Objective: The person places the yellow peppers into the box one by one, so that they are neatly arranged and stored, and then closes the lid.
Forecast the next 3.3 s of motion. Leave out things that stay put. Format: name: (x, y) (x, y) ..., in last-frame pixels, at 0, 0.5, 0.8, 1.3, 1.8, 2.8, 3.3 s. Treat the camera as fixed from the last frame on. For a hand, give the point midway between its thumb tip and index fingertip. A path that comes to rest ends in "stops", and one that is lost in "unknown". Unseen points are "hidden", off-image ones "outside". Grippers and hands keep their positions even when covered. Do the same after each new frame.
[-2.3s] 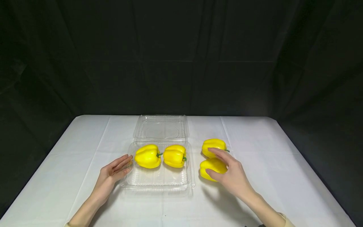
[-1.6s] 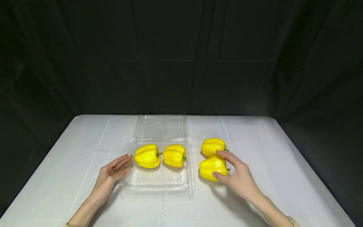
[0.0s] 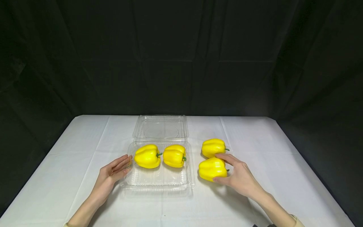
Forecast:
yellow bell pepper: (213, 170) (213, 170) (213, 168) (213, 166) (211, 164) (197, 164) (193, 164)
right hand: (219, 165) (220, 164) (221, 163) (220, 161) (219, 159) (206, 159) (201, 159)

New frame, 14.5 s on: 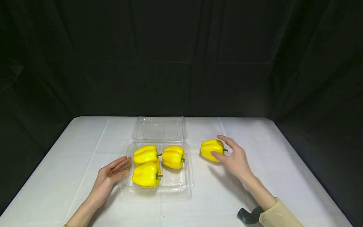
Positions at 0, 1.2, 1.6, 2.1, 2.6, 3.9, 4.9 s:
yellow bell pepper: (212, 151) (212, 150) (212, 151) (212, 150) (211, 148) (206, 148) (194, 154)
right hand: (219, 143) (221, 145) (222, 145) (221, 144) (221, 143) (217, 143) (206, 148)

